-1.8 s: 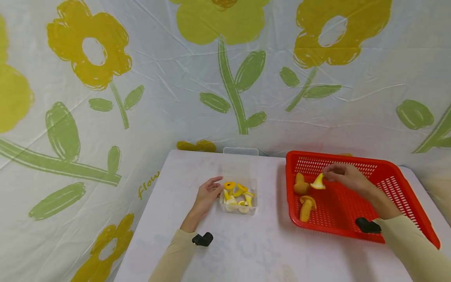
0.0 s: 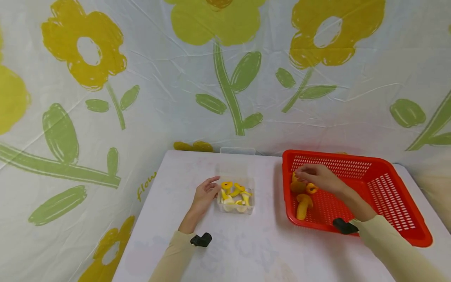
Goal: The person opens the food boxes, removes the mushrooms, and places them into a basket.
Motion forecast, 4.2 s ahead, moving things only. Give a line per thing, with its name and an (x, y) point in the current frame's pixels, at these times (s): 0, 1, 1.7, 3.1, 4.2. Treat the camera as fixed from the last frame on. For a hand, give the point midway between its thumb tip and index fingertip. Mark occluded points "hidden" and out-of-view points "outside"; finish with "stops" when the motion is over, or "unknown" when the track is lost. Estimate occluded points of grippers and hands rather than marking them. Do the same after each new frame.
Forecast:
yellow trumpet mushroom with wide cap: (241, 206) (241, 206) (241, 206) (240, 201) (256, 180)
right hand: (304, 175) (269, 178) (251, 189) (249, 199) (271, 177)

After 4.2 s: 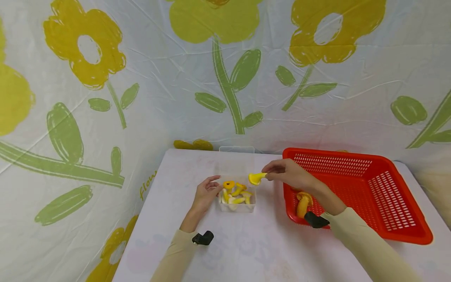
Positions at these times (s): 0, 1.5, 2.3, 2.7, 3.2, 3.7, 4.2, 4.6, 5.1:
yellow trumpet mushroom with wide cap: (256, 179) (315, 187) (321, 197) stops
right hand: (271, 175) (332, 186) (338, 195) (332, 187) (309, 177) (283, 170) (263, 175) (249, 181) (241, 193)

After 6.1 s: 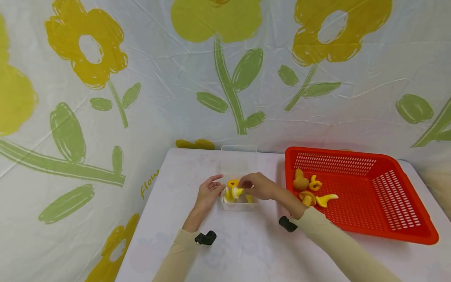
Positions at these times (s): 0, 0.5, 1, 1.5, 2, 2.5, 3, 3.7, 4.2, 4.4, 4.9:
yellow mushroom with long curved stem: (237, 192) (249, 182) (273, 177) (295, 174) (319, 175) (330, 186) (328, 194) stops
right hand: (248, 191) (263, 183) (285, 179) (309, 177) (331, 177) (345, 187) (342, 193) (322, 182) (301, 176) (293, 175) (273, 179)

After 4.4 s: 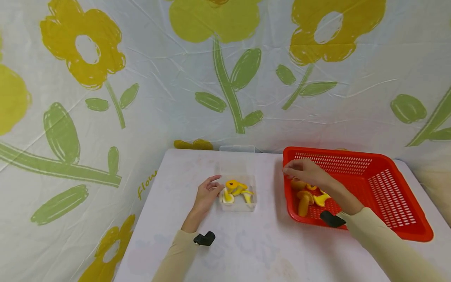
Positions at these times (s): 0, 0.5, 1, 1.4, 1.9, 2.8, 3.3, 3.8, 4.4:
yellow mushroom with white-rimmed cap: (228, 197) (228, 197) (228, 197) (228, 197) (226, 196) (226, 196) (238, 188) (264, 176) (301, 170)
right hand: (291, 173) (271, 176) (252, 182) (239, 190) (233, 193) (233, 193) (246, 181) (274, 168) (312, 162)

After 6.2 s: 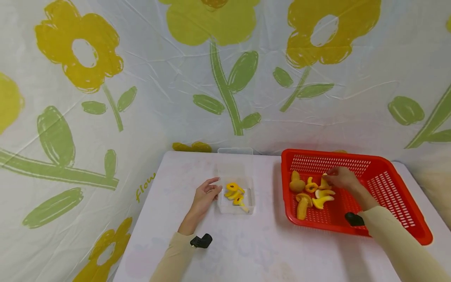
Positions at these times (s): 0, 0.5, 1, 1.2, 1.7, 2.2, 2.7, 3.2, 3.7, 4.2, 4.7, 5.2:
pale yellow slender mushroom: (240, 203) (240, 203) (240, 203) (240, 203) (240, 203) (240, 203) (240, 203) (239, 202) (239, 201) (238, 199) (245, 189) (264, 185)

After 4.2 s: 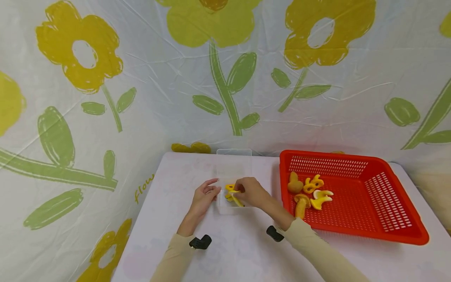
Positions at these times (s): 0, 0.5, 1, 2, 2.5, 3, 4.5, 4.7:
pale yellow slender mushroom: (237, 200) (244, 190) (263, 185) (303, 187) (313, 208) (318, 216) (312, 215) (312, 215)
right hand: (241, 194) (253, 185) (272, 181) (312, 185) (321, 205) (323, 209) (286, 179) (278, 178)

